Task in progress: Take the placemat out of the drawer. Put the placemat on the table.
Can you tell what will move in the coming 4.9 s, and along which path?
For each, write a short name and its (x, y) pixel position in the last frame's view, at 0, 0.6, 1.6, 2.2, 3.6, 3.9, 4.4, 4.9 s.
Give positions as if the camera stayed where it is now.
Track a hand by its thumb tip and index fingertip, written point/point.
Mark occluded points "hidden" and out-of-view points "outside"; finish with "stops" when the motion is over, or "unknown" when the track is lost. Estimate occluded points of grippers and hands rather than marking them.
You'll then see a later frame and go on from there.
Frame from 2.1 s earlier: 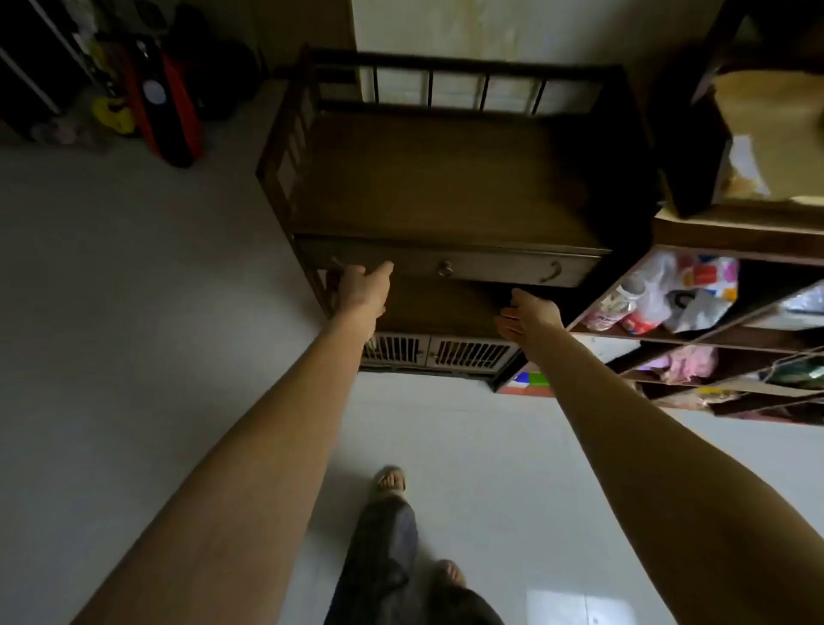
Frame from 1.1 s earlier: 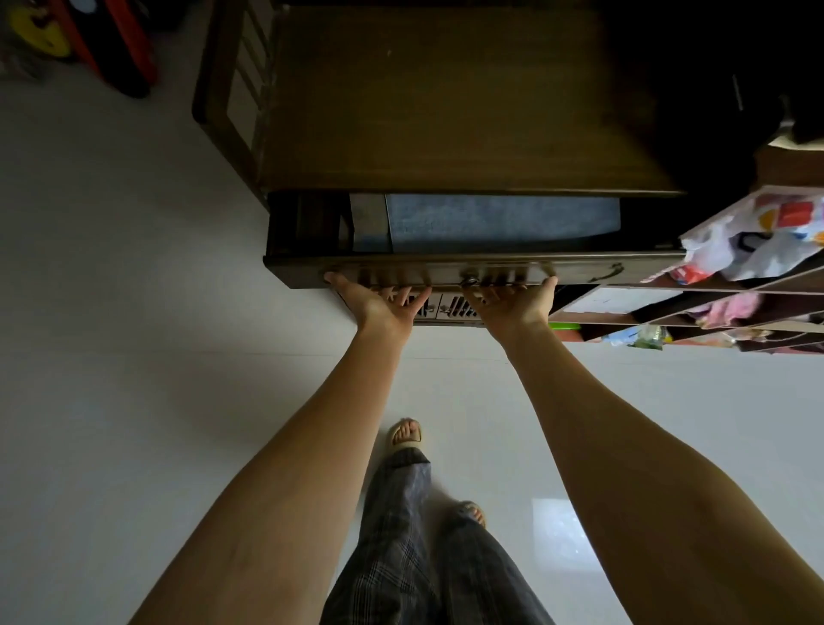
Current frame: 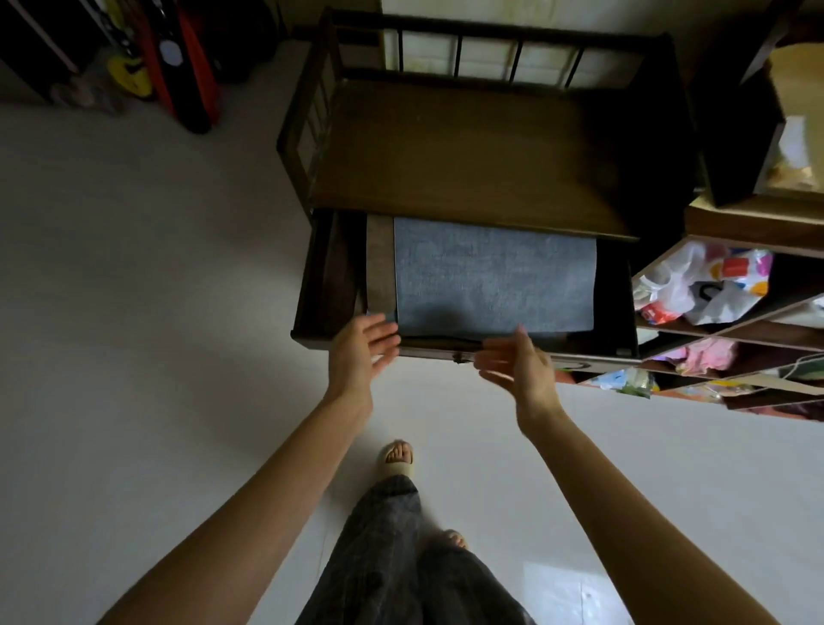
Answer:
stack of blue and brown placemats: (482, 277) (484, 293) (485, 295) (500, 284) outside outside hidden hidden
left hand: (367, 322)/(386, 321) (403, 250)/(365, 274) (410, 269)/(385, 279) (414, 248)/(403, 259) outside outside unknown
right hand: (519, 330)/(484, 346) (438, 315)/(453, 265) (434, 313)/(454, 267) (450, 325)/(466, 250) outside outside unknown

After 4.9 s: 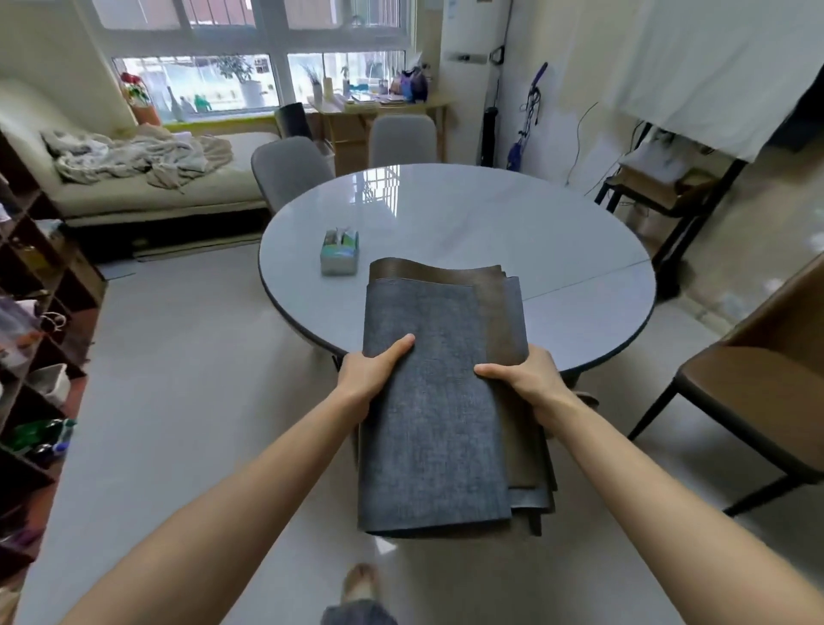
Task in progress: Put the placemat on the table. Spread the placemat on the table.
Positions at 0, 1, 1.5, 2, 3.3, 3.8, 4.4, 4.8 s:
stack of blue and brown placemats: (451, 397) (494, 328) (488, 333) (490, 323) (461, 324) (462, 325) (470, 319) (470, 319)
brown placemat: hidden hidden hidden hidden (449, 293) (449, 294) (446, 277) (444, 275)
left hand: (420, 335)/(402, 352) (481, 252)/(467, 273) (480, 346)/(498, 301) (489, 319)/(486, 296) (378, 301)/(369, 299) (370, 301)/(365, 303) (383, 270)/(384, 270) (382, 245)/(386, 245)
right hand: (473, 366)/(490, 345) (509, 275)/(528, 276) (506, 290)/(527, 297) (515, 292)/(529, 313) (409, 333)/(404, 310) (417, 334)/(414, 306) (445, 303)/(433, 289) (422, 317)/(421, 304)

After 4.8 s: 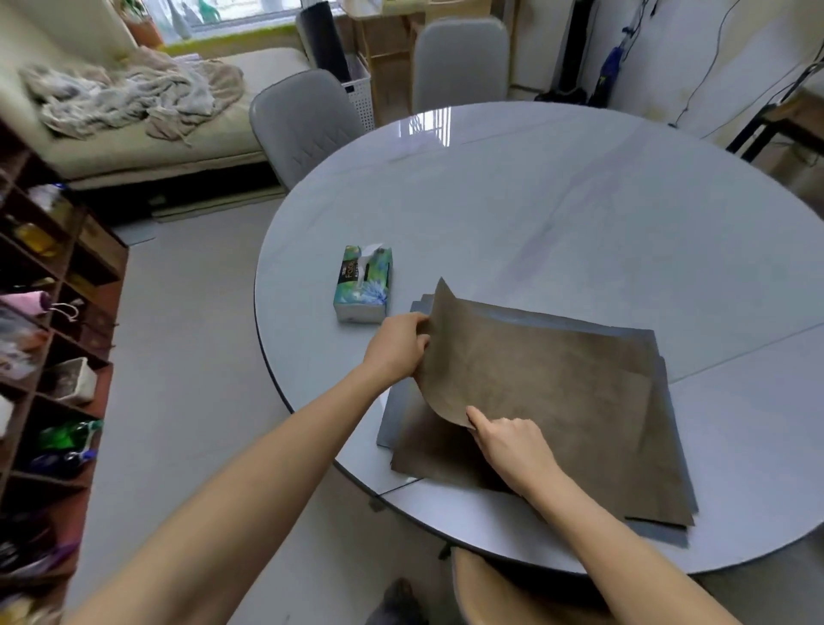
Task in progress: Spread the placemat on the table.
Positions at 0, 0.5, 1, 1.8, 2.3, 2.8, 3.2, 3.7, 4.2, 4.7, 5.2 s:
brown placemat: (530, 393) (446, 378) (447, 351) (480, 304) (483, 286) (484, 299) (438, 291) (356, 288) (329, 289) (324, 280) (321, 274)
green tissue pack: (364, 283) (364, 283) (363, 284) (425, 229) (520, 205) (540, 201) stops
left hand: (422, 333)/(431, 326) (369, 303)/(366, 313) (343, 280)/(370, 263) (406, 231)/(427, 200) (499, 201)/(520, 176) (487, 199)/(492, 199) (398, 243)/(395, 245) (295, 236)/(304, 246) (284, 247)/(283, 247) (286, 238)/(283, 238) (285, 238)/(281, 237)
right hand: (487, 459)/(486, 437) (392, 350)/(397, 321) (424, 294)/(432, 291) (456, 249)/(464, 250) (458, 240)/(485, 244) (462, 247)/(484, 246) (392, 265)/(412, 253) (336, 360)/(357, 320) (288, 343)/(299, 339) (282, 327)/(286, 326) (278, 323)/(279, 323)

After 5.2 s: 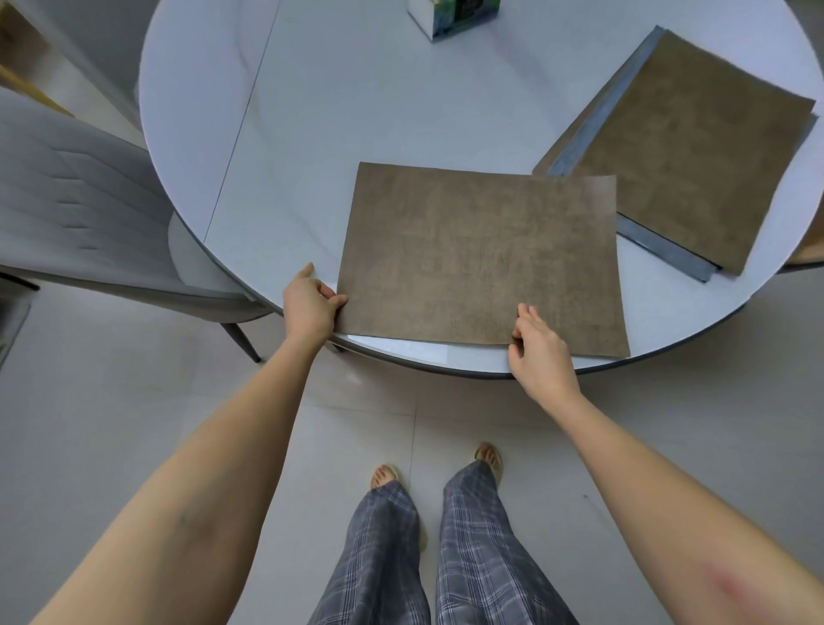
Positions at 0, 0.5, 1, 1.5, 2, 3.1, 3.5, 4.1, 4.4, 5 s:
stack of blue and brown placemats: (680, 151) (680, 151) (680, 151) (660, 167) (667, 147) (674, 131) stops
brown placemat: (483, 255) (484, 256) (484, 256) (493, 248) (491, 254) (485, 251) (482, 254) (476, 239) (478, 244) (485, 259)
brown placemat: (693, 148) (693, 148) (693, 148) (668, 169) (671, 151) (686, 129) stops
left hand: (340, 297)/(334, 303) (386, 299)/(350, 262) (440, 321)/(385, 271) (597, 260)/(547, 191) (607, 261)/(544, 190) (539, 229)/(523, 196) (424, 210)/(417, 176) (405, 197)/(379, 167) (390, 282)/(382, 248) (433, 275)/(395, 242)
right hand: (515, 342)/(513, 341) (504, 334)/(547, 297) (532, 340)/(557, 303) (630, 239)/(643, 197) (614, 194)/(627, 161) (600, 211)/(610, 182) (448, 226)/(460, 195) (446, 226)/(462, 197) (445, 224)/(460, 197) (556, 307)/(570, 276)

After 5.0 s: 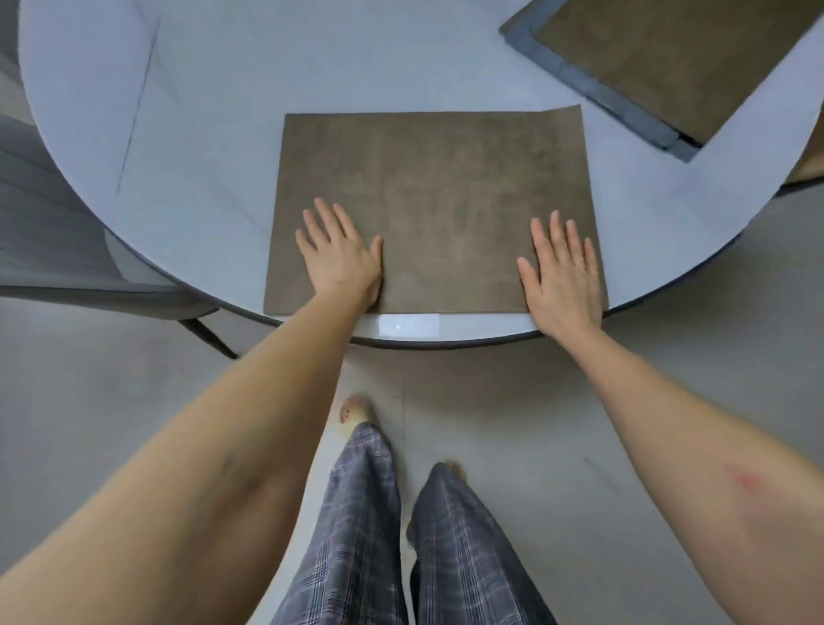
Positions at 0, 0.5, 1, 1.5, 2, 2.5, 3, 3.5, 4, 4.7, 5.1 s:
brown placemat: (435, 209) (430, 214) (429, 212) (430, 212) (424, 224) (422, 230) stops
brown placemat: (680, 52) (680, 52) (680, 52) (680, 52) (680, 52) (680, 52) (645, 66) (650, 59) (489, 59) (145, 146) (71, 97)
left hand: (381, 236)/(333, 202) (501, 264)/(460, 214) (494, 265)/(459, 213) (482, 261)/(455, 225) (483, 152)/(462, 149) (494, 127)/(480, 140) (647, 43)/(653, 53) (701, 31)/(677, 15) outside outside outside
right hand: (526, 258)/(540, 221) (574, 289)/(602, 250) (586, 288)/(605, 248) (592, 263)/(611, 225) (543, 142)/(554, 105) (604, 81)/(605, 89) (679, 137)/(692, 77) (725, 132)/(719, 59) outside/(668, 2) (233, 84)/(177, 76) (83, 35)/(31, 25)

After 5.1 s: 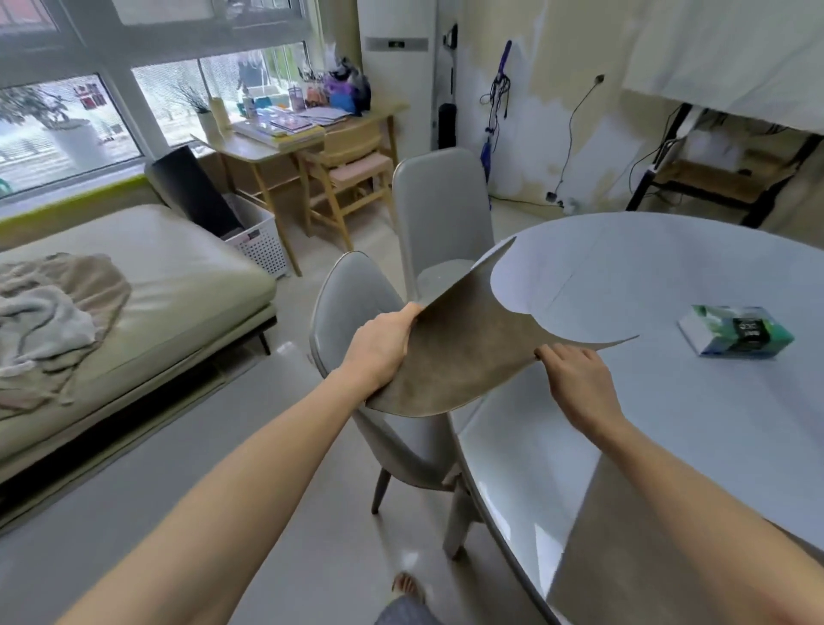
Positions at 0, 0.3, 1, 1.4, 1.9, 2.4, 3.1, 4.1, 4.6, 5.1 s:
brown placemat: (470, 338) (458, 296) (563, 372) (550, 394) (541, 385) stops
left hand: (412, 321)/(425, 312) (400, 250)/(397, 256) (513, 272)/(511, 278) (508, 292)/(511, 291) (478, 293)/(483, 290) (482, 291)/(477, 289) (480, 285)/(495, 270) (481, 290)/(480, 295) (480, 287)/(475, 292) (501, 333)/(528, 328)
right hand: (568, 379)/(550, 366) (530, 330)/(511, 311) (517, 408)/(528, 396) (477, 410)/(486, 404) (446, 391)/(462, 382) (454, 379)/(475, 376) (454, 373)/(473, 372) (462, 352)/(469, 369) (463, 355)/(482, 370) (497, 362)/(520, 374)

